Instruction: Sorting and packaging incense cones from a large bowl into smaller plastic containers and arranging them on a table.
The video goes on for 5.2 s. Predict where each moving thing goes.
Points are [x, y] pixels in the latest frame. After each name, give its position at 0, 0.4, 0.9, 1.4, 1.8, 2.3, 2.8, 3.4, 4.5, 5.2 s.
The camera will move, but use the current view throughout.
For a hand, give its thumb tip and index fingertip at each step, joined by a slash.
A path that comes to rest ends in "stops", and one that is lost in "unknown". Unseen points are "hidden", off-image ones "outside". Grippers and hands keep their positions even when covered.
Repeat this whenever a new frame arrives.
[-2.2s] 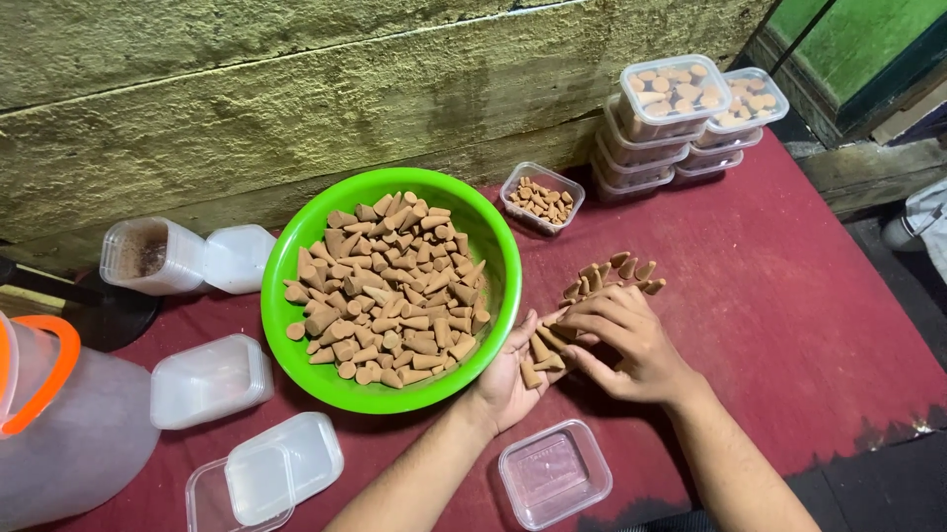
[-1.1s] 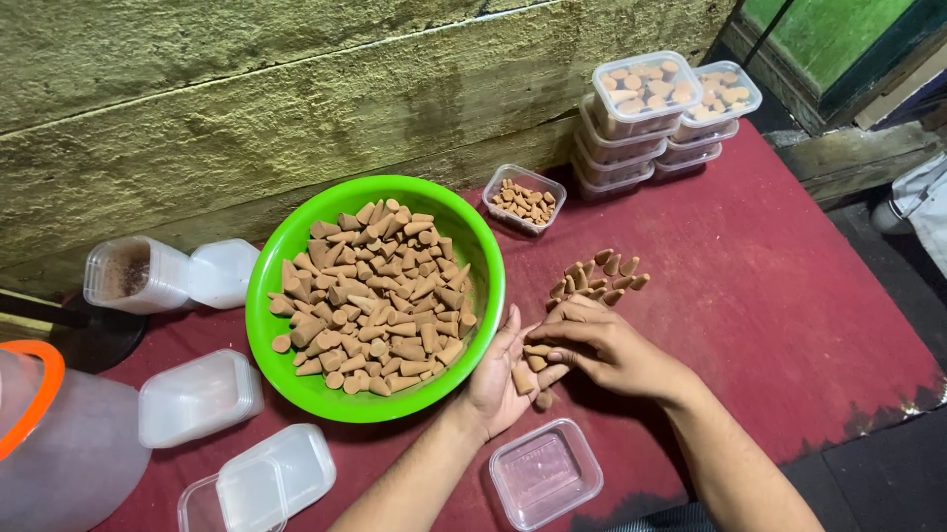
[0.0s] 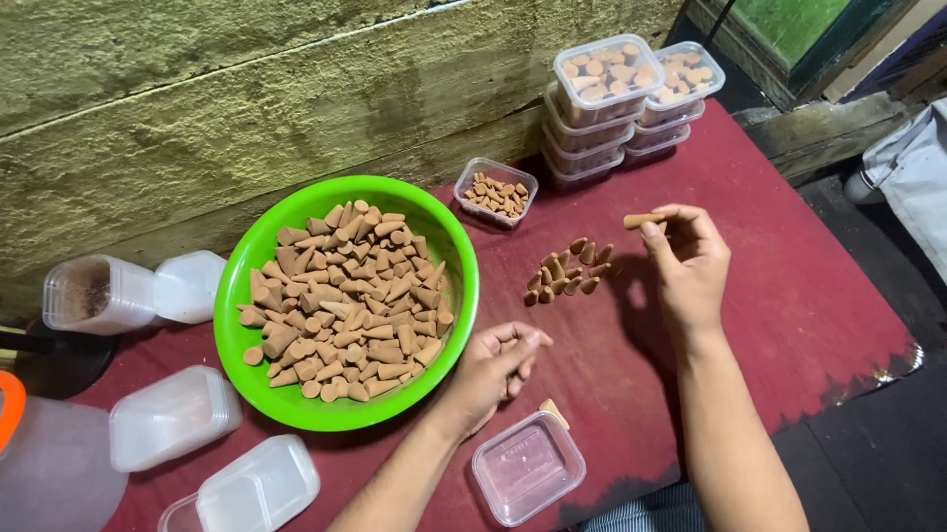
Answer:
brown incense cone: [642, 220] [620, 229] [614, 231] [616, 229] [615, 230] [604, 239] stops
brown incense cone: [553, 412] [553, 412] [558, 414] [556, 403] [553, 409] [543, 377] [535, 342] [538, 333] [624, 243] [628, 240]
small handful of incense cones: hidden hidden hidden hidden hidden [504, 366] [490, 348] [494, 344] [496, 340] [500, 369]
left hand: [537, 335]/[547, 338] [566, 398]/[571, 379] [551, 401]/[556, 392] [545, 395]/[556, 394] [545, 405]/[557, 407] [542, 378]/[548, 373] [531, 348]/[534, 336] [535, 344]/[537, 329] [487, 302]/[517, 297] [477, 302]/[520, 288]
right hand: [642, 222]/[653, 215] [630, 231]/[627, 224] [620, 233]/[616, 226] [628, 237]/[627, 214] [625, 245]/[622, 208] [619, 242]/[613, 220] [633, 251]/[604, 227] [547, 335]/[538, 306] [643, 232]/[637, 226] [516, 386]/[508, 348]

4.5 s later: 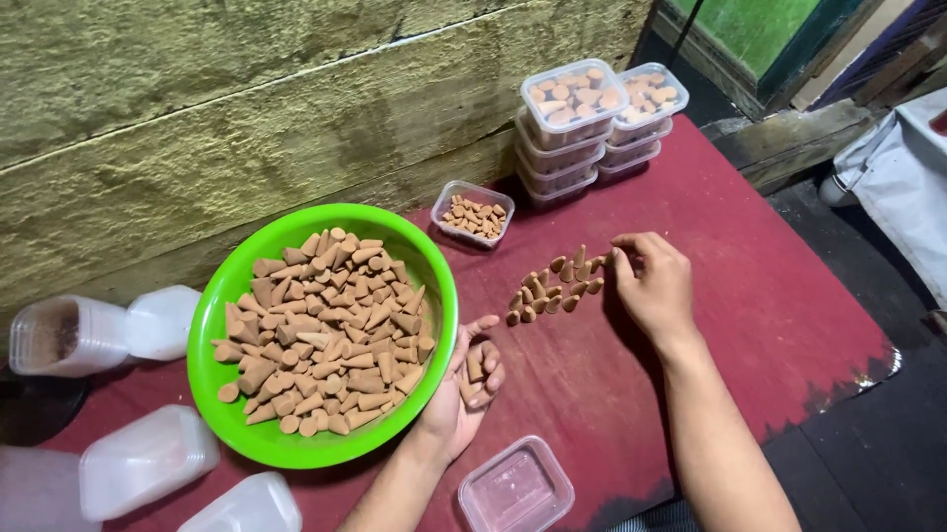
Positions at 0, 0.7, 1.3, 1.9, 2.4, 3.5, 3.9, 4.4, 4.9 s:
small handful of incense cones: [476, 366] [481, 396] [482, 405] [478, 407] [493, 397] [519, 345] [532, 330] hidden hidden
left hand: [466, 328]/[496, 321] [455, 329]/[499, 311] [446, 333]/[500, 314] [449, 334]/[503, 311] [448, 334]/[496, 308] [524, 353]/[528, 333] [531, 338]/[536, 314] [519, 258]/[522, 247] [522, 262]/[533, 254]
right hand: [618, 250]/[613, 245] [495, 415]/[486, 376] [479, 417]/[474, 392] [479, 429]/[473, 406] [483, 421]/[471, 393] [543, 303]/[550, 290] [578, 258]/[580, 251] [568, 277]/[565, 264] [564, 283]/[561, 268]

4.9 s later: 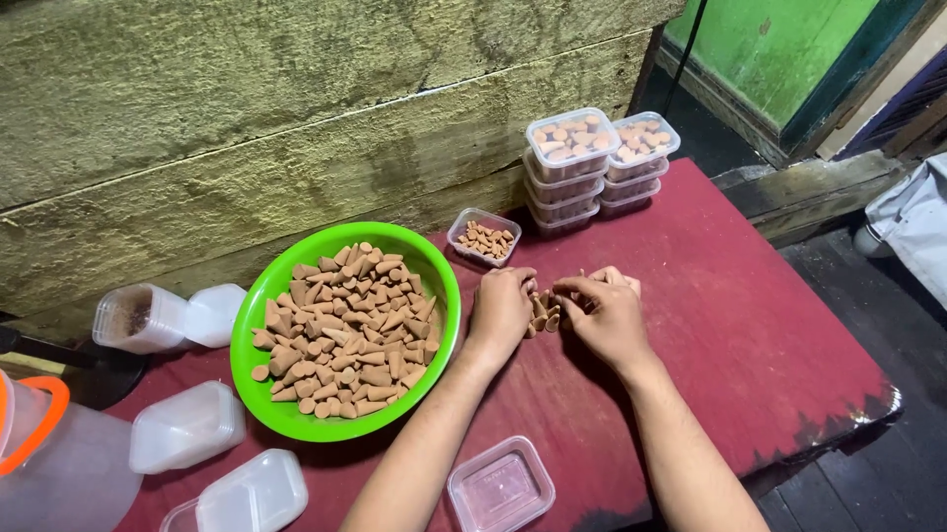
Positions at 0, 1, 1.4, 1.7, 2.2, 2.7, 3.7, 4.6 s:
brown incense cone: hidden hidden hidden hidden hidden hidden [517, 324] [534, 306]
brown incense cone: hidden hidden hidden hidden hidden hidden [538, 321] [546, 303]
left hand: [527, 284]/[537, 277] [517, 334]/[505, 302] [455, 398]/[466, 371] [377, 339]/[377, 309] [388, 328]/[390, 329] [372, 323]/[381, 315] [525, 325]/[529, 300] [530, 302]/[531, 290]
right hand: [562, 303]/[558, 288] [601, 262]/[603, 246] [595, 268]/[593, 255] [580, 271]/[577, 262] [573, 274]/[567, 267] [569, 278]/[560, 273] [540, 320]/[540, 304] [543, 313]/[553, 277]

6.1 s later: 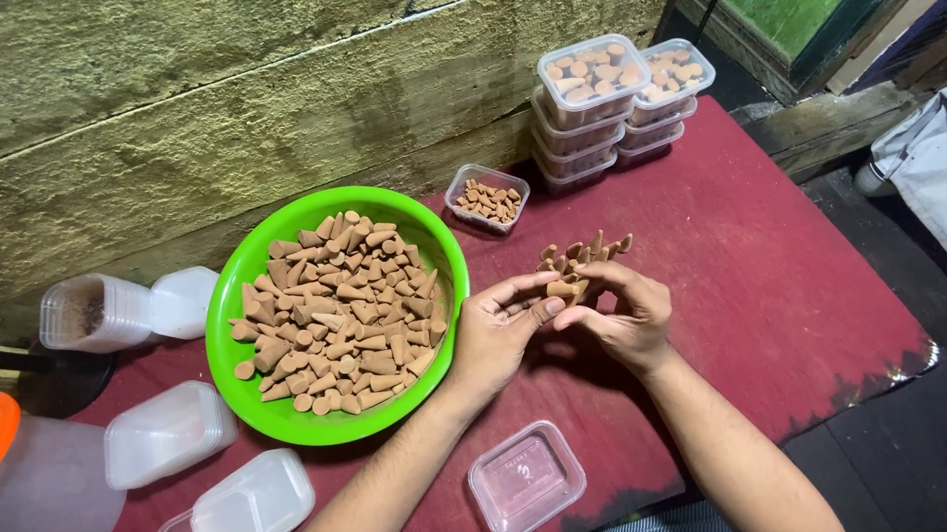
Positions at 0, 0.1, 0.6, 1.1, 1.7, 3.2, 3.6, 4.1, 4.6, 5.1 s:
brown incense cone: [559, 290] [559, 289] [557, 286] [558, 293] [548, 288] [516, 295] stops
brown incense cone: [579, 290] [578, 290] [573, 295] [575, 295] [587, 273] [612, 235] stops
left hand: [569, 299]/[559, 268] [568, 300]/[558, 268] [564, 296]/[553, 267] [566, 303]/[561, 275] [544, 292]/[556, 272] [513, 302]/[516, 285] [524, 321]/[514, 266] [439, 304]/[440, 274] [313, 320]/[344, 271] [316, 313]/[344, 295]
right hand: [556, 308]/[580, 259] [556, 309]/[580, 260] [557, 313]/[577, 264] [569, 295]/[574, 277] [594, 263]/[604, 247] [620, 233]/[617, 222] [625, 224]/[621, 214] [625, 224]/[622, 216] [626, 222]/[619, 214] [619, 222]/[614, 215]

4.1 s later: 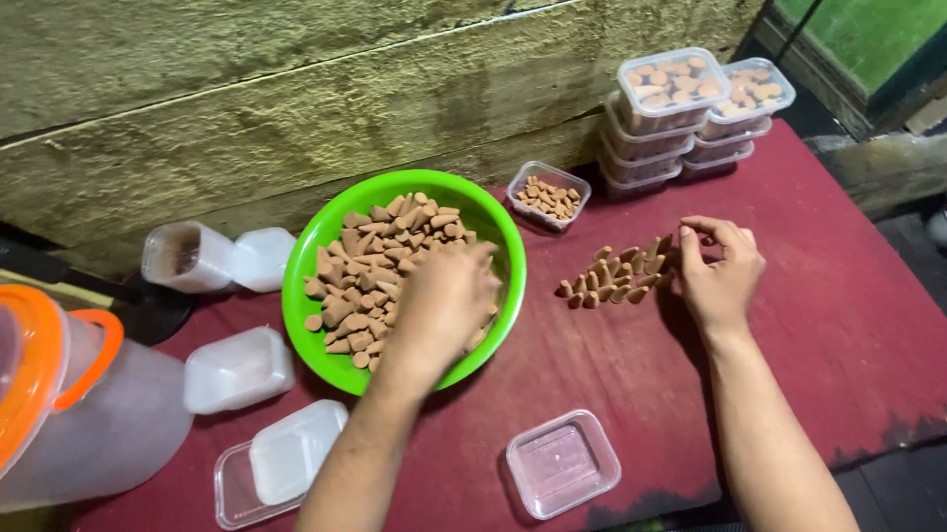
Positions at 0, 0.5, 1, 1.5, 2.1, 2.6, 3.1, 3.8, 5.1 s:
few brown incense cones: hidden hidden hidden hidden hidden hidden hidden [399, 238] [589, 295]
left hand: [495, 285]/[499, 257] [378, 284]/[410, 244] [380, 279]/[406, 266] [372, 272]/[399, 258] [368, 275]/[396, 243] [370, 275]/[400, 241] [367, 276]/[398, 244] [418, 245]/[417, 218] [599, 299]/[601, 278]
right hand: [684, 232]/[682, 223] [685, 230]/[679, 222] [678, 229]/[674, 221] [676, 231]/[672, 224] [671, 236]/[666, 225] [668, 235]/[662, 227] [666, 235]/[659, 228] [673, 235]/[664, 225] [597, 323]/[626, 296]

